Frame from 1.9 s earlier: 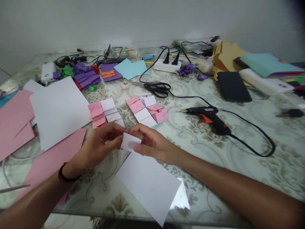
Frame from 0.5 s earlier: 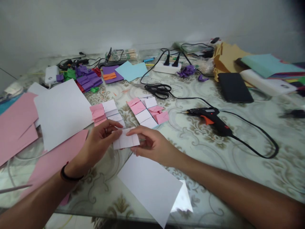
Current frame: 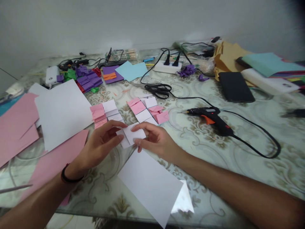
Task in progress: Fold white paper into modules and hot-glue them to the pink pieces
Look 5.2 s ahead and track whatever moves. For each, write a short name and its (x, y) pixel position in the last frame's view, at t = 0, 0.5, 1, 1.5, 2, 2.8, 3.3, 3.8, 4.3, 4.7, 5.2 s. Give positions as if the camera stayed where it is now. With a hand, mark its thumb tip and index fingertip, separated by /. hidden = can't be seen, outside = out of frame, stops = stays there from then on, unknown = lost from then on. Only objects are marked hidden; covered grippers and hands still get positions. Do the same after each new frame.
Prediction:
small folded white paper: (131, 135) (132, 136) (133, 137) (137, 143) (143, 149) (141, 157) (140, 153) (140, 149) (141, 150) (141, 151) (137, 160)
left hand: (125, 135)/(129, 128) (126, 136)/(127, 135) (128, 137)/(127, 134) (127, 145)/(126, 144) (133, 157)/(134, 154) (134, 159)/(135, 161) (134, 158)/(132, 159) (136, 153)/(134, 151) (136, 155)/(132, 155) (135, 157)/(134, 157) (141, 170)/(146, 169)
right hand: (134, 142)/(132, 133) (134, 147)/(132, 133) (134, 145)/(132, 134) (139, 156)/(135, 143) (149, 160)/(143, 153) (145, 164)/(141, 160) (148, 158)/(147, 155) (145, 154)/(144, 154) (149, 154)/(149, 155) (147, 154)/(149, 155) (144, 162)/(149, 169)

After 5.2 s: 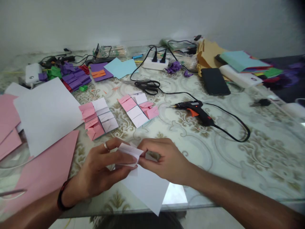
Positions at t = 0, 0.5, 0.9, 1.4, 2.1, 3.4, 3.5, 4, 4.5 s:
small folded white paper: (130, 156) (130, 154) (132, 147) (134, 150) (133, 151) (133, 153) (132, 153) (132, 153) (133, 156)
left hand: (133, 165)/(138, 163) (128, 158)/(134, 159) (129, 154)/(127, 156) (126, 154)/(128, 157) (123, 148)/(123, 143) (120, 151)/(122, 145) (119, 152)/(121, 146) (128, 158)/(132, 148) (120, 156)/(133, 152)
right hand: (136, 157)/(141, 163) (137, 158)/(135, 157) (142, 148)/(140, 153) (137, 151)/(133, 151) (148, 150)/(132, 148) (134, 152)/(137, 154) (134, 153)/(137, 156) (136, 153)/(136, 158) (142, 155)/(140, 158)

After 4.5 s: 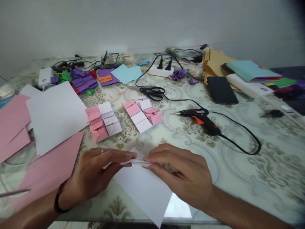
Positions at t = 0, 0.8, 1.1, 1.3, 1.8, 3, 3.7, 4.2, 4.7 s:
small folded white paper: (136, 162) (136, 167) (136, 165) (138, 159) (135, 163) (140, 160) (137, 159) (129, 152) (135, 160)
left hand: (123, 160)/(136, 157) (133, 168)/(137, 167) (133, 165)/(135, 166) (130, 155)/(134, 160) (133, 164)/(135, 168) (121, 168)/(134, 171) (135, 163)/(132, 168) (128, 155)/(124, 160) (124, 164)/(136, 151)
right hand: (146, 161)/(144, 164) (140, 166)/(138, 170) (140, 163)/(139, 167) (142, 155)/(143, 159) (139, 163)/(139, 166) (140, 159)/(146, 166) (141, 168)/(143, 170) (151, 153)/(155, 153) (139, 160)/(142, 153)

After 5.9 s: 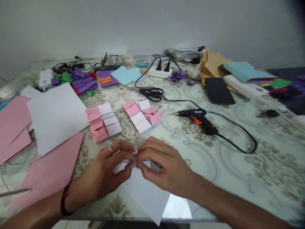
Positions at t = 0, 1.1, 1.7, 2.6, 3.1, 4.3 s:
small folded white paper: (135, 162) (135, 165) (139, 159) (136, 151) (138, 159) (133, 157)
left hand: (131, 162)/(135, 162) (127, 160)/(135, 164) (121, 153)/(127, 156) (129, 154)/(131, 148) (131, 157)/(132, 148) (130, 166)/(134, 156)
right hand: (139, 161)/(138, 165) (139, 160)/(138, 167) (148, 156)/(147, 160) (139, 164)/(138, 153) (141, 155)/(138, 155) (144, 159)/(136, 156)

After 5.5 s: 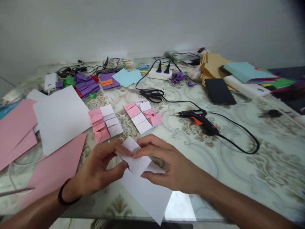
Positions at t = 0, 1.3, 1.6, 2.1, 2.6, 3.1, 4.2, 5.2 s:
small folded white paper: (134, 158) (139, 158) (136, 155) (135, 161) (137, 170) (137, 174) (139, 156) (141, 152)
left hand: (127, 162)/(134, 158) (129, 164)/(132, 164) (128, 162)/(130, 162) (130, 166)/(134, 167) (127, 173)/(126, 174) (126, 175)/(128, 179) (132, 167)/(130, 164) (135, 159)/(132, 162)
right hand: (143, 171)/(133, 159) (143, 160)/(139, 158) (143, 157)/(139, 157) (143, 162)/(141, 166) (144, 164)/(143, 164) (146, 171)/(142, 173) (138, 161)/(142, 150) (142, 158)/(148, 159)

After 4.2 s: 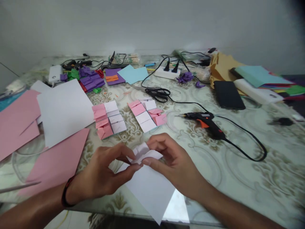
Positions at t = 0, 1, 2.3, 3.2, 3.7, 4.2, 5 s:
small folded white paper: (143, 155) (146, 151) (146, 158) (144, 159) (145, 174) (144, 166) (142, 156)
left hand: (135, 165)/(134, 162) (139, 157)/(136, 160) (132, 162)/(137, 164) (135, 161)/(137, 163) (134, 170)/(153, 166) unknown
right hand: (142, 160)/(146, 149) (147, 157)/(153, 158) (145, 163)/(143, 165) (145, 161)/(146, 155) (148, 171)/(142, 172) (159, 152)/(154, 152) (149, 155)/(148, 160)

